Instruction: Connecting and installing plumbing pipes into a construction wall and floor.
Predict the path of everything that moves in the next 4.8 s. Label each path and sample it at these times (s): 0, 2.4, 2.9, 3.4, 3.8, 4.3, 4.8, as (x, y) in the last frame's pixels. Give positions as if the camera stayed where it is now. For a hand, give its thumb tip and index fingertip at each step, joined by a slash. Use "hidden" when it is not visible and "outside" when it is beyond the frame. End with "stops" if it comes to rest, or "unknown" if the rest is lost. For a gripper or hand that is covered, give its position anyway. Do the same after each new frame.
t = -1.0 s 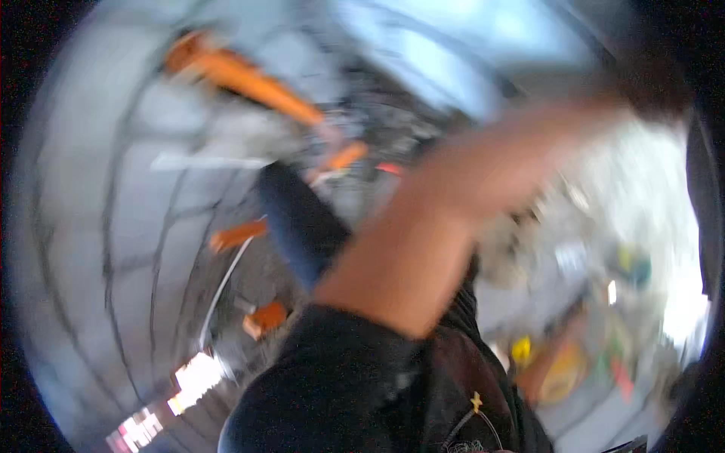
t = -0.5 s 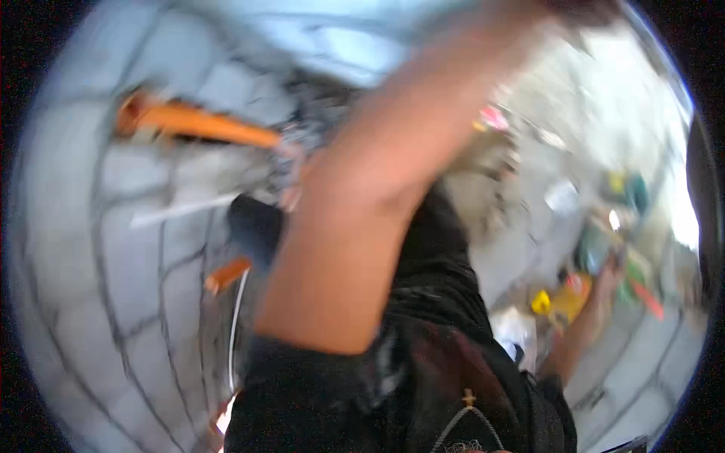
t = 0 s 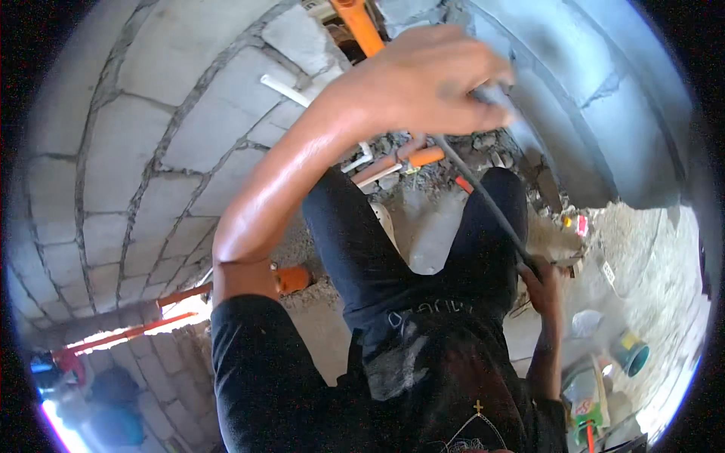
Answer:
dark steel chisel: (476, 185) (395, 87) (454, 150) (448, 138) (448, 130) (443, 124) (440, 123)
red-handled hammer: (463, 183) (463, 183) (463, 183) (469, 181) (478, 140) (484, 71) (450, 62)
left hand: (506, 130)/(507, 90) (404, 54)/(402, 84) (480, 158)/(473, 159) (476, 145)/(469, 145) (474, 133)/(462, 134) (461, 127)/(457, 123) (458, 128)/(453, 122)
right hand: (521, 271)/(526, 269) (623, 157)/(634, 134) (499, 248)/(506, 234) (497, 251)/(501, 246) (488, 228)/(490, 227) (553, 202)/(534, 197) (541, 205)/(524, 200)

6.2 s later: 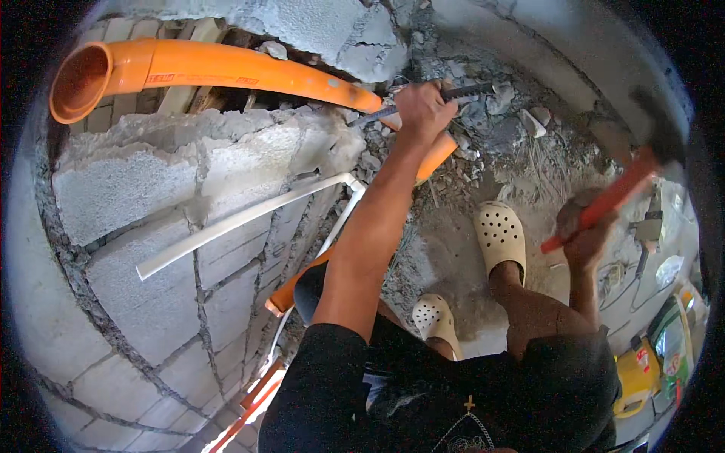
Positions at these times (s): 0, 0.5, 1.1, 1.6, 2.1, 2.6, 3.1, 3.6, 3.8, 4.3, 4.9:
dark steel chisel: (421, 102) (422, 104) (426, 105) (419, 106) (413, 99) (406, 102) (398, 101) (397, 101) (407, 97) (402, 96) (401, 100)
red-handled hammer: (620, 190) (624, 186) (548, 174) (542, 167) (554, 171) (599, 172) (640, 187) (671, 207) (578, 163) (522, 157) (572, 164)
left hand: (452, 102)/(439, 98) (451, 102)/(437, 102) (453, 98)/(441, 101) (445, 93)/(434, 101) (436, 88)/(427, 96) (427, 84)/(420, 100) (423, 90)/(413, 94) (421, 86)/(409, 90) (428, 82)/(421, 93) stops
right hand: (614, 214)/(582, 200) (615, 189)/(578, 185) (568, 191)/(543, 201) (546, 186)/(535, 202) (558, 186)/(538, 207) (594, 189)/(566, 201) (622, 202)/(586, 188) (654, 211)/(610, 196) (580, 176)/(553, 191) (526, 179)/(525, 199) (574, 194)/(555, 191)

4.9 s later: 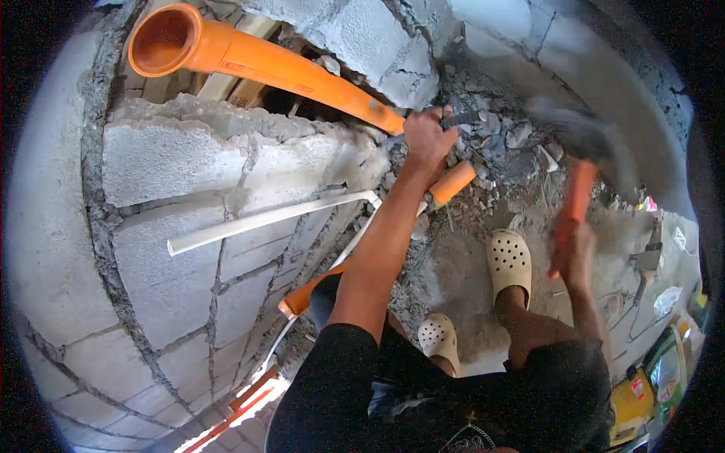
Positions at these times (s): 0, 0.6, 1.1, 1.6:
red-handled hammer: (578, 193) (648, 204) (660, 215) (672, 225)
right hand: (579, 224)/(562, 222) (643, 229)/(616, 215) (658, 233)/(628, 200) (675, 234)/(646, 211)

